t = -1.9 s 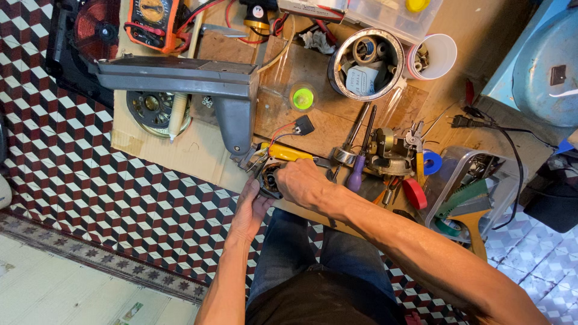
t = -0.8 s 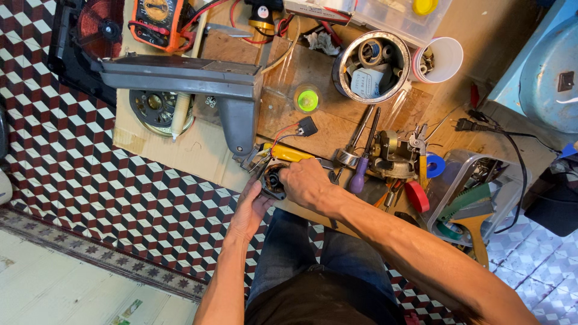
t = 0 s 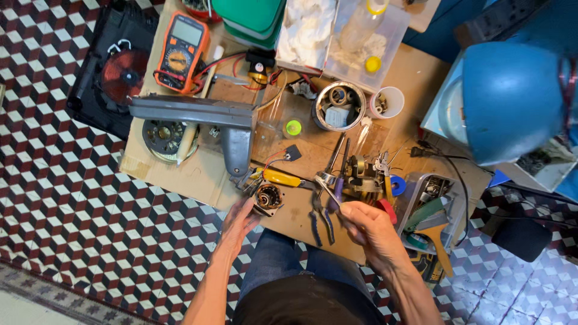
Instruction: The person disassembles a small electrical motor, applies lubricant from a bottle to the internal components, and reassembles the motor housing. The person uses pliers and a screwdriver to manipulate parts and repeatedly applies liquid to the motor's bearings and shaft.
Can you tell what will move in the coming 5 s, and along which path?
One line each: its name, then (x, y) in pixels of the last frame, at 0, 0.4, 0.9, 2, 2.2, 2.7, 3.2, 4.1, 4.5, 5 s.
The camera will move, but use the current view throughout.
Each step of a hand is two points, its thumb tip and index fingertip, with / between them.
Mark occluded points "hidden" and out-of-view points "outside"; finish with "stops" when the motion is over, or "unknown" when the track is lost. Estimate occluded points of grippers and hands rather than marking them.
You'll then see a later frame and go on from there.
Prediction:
metal tweezers: (331, 194) (385, 195) (417, 175) (399, 163) (385, 165) (261, 184) (204, 164) (309, 182) (393, 134) (387, 117)
small white cotton wad: (318, 180) (381, 173) (415, 151) (394, 143) (378, 139) (243, 170) (187, 144) (306, 162) (384, 112) (382, 108)
left hand: (248, 203)/(250, 198) (244, 199)/(243, 191) (340, 174)/(345, 155) (281, 191)/(287, 179) (272, 204)/(277, 190) (242, 214)/(248, 199) (166, 148)/(192, 137) (240, 161)/(256, 154) (240, 171)/(250, 159) (258, 201)/(264, 190)
right hand: (348, 208)/(338, 214) (398, 209)/(385, 212) (424, 195)/(410, 197) (402, 178)/(394, 175) (392, 186)/(383, 183) (273, 201)/(271, 193) (213, 188)/(222, 178) (308, 205)/(309, 196) (398, 147)/(400, 146) (392, 124)/(392, 118)

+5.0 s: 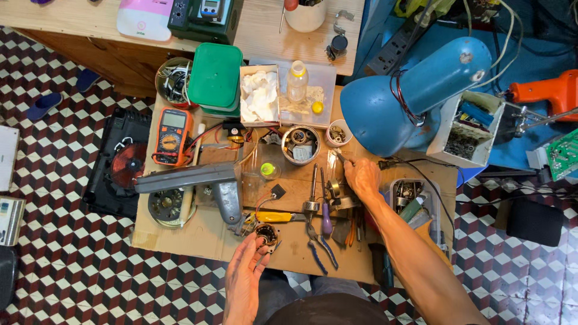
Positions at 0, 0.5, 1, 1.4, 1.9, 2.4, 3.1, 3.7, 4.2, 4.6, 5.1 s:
metal tweezers: (341, 157) (371, 167) (362, 163) (364, 165) (363, 163) (363, 164) (350, 187) (316, 228) (316, 231) (308, 232) (308, 237)
small white cotton wad: (335, 152) (355, 158) (356, 154) (355, 157) (356, 156) (356, 157) (338, 175) (300, 218) (287, 226) stops
left hand: (248, 244)/(254, 236) (264, 235)/(270, 227) (261, 240)/(266, 233) (264, 235)/(270, 228) (266, 234)/(271, 229) (268, 235)/(274, 230) (286, 214)/(293, 208) (297, 223)/(302, 214) (281, 225)/(287, 223) (283, 227)/(287, 223) (285, 229)/(288, 223)
right hand: (346, 162)/(346, 157) (375, 173)/(377, 173) (367, 166)/(368, 167) (366, 169)/(369, 172) (366, 168)/(369, 168) (366, 170)/(370, 169) (364, 202)/(359, 199) (334, 240)/(329, 239) (333, 244)/(330, 240) (324, 246)/(320, 243) (319, 249)/(315, 243)

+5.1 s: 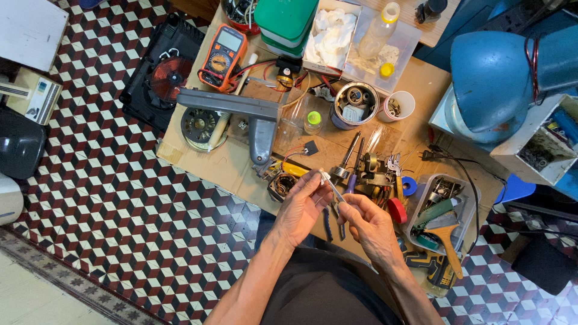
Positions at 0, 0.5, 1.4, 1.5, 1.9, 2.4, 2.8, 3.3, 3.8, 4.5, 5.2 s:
metal tweezers: (337, 192) (333, 199) (319, 191) (328, 192) (338, 195) (394, 150) (384, 141) (408, 149) (398, 145) stops
small white cotton wad: (324, 176) (322, 185) (305, 183) (316, 184) (326, 185) (388, 136) (375, 129) (410, 133) (407, 127) stops
clear oil bottle with green cap: (312, 123) (312, 123) (312, 123) (312, 123) (312, 123) (312, 123) (312, 123) (312, 123) (312, 123) (316, 227) (311, 224)
left hand: (315, 178)/(318, 173) (312, 192)/(317, 184) (265, 192)/(275, 190) (265, 193)/(275, 191) (265, 194)/(275, 193) (267, 192)/(276, 192) (267, 192)/(276, 191) (268, 190)/(277, 191) (273, 188)/(283, 186) stops
right hand: (344, 207)/(338, 202) (340, 209)/(338, 211) (325, 196)/(325, 197) (334, 197)/(338, 198) (345, 203)/(347, 202) (395, 160)/(399, 158) (391, 147)/(394, 143) (403, 156)/(411, 155) (311, 144)/(330, 119) (312, 233)/(320, 227) (311, 218)/(309, 232)

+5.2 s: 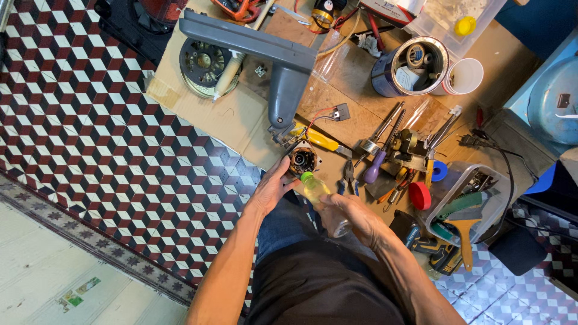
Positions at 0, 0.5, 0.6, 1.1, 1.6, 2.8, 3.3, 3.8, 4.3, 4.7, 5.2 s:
right hand: (327, 198)/(319, 209) (323, 190)/(315, 202) (324, 190)/(316, 199) (324, 188)/(317, 198) (326, 189)/(317, 196) (327, 186)/(319, 201) (327, 183)/(319, 201) (330, 182)/(322, 198) (333, 180)/(324, 192) stops

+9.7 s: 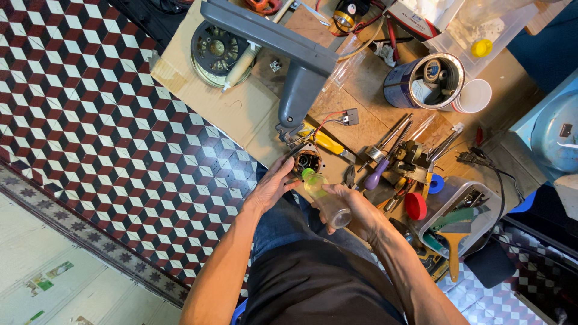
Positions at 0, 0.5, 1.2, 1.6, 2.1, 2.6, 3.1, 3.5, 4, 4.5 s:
clear oil bottle with green cap: (326, 198) (328, 200) (330, 197) (330, 196) (329, 196) (327, 195) (327, 195) (337, 199) (363, 210) (399, 234)
motor housing with copper windings: (306, 162) (306, 162) (310, 160) (310, 159) (307, 160) (303, 161) (303, 161) (301, 158) (310, 151) (310, 151)
left hand: (290, 159)/(297, 154) (290, 159)/(297, 154) (294, 159)/(297, 153) (294, 159)/(295, 153) (294, 159)/(295, 154) (291, 158)/(294, 153) (290, 159)/(292, 153) (288, 156)/(292, 151) (291, 148)/(288, 148) (385, 164)/(369, 143)
right hand: (329, 185)/(320, 196) (330, 186)/(323, 196) (335, 184)/(323, 190) (336, 184)/(322, 193) (332, 182)/(321, 197) (334, 181)/(319, 186) (333, 179)/(319, 189) (345, 192)/(328, 202) (359, 228)/(360, 199) (384, 239)/(400, 221)

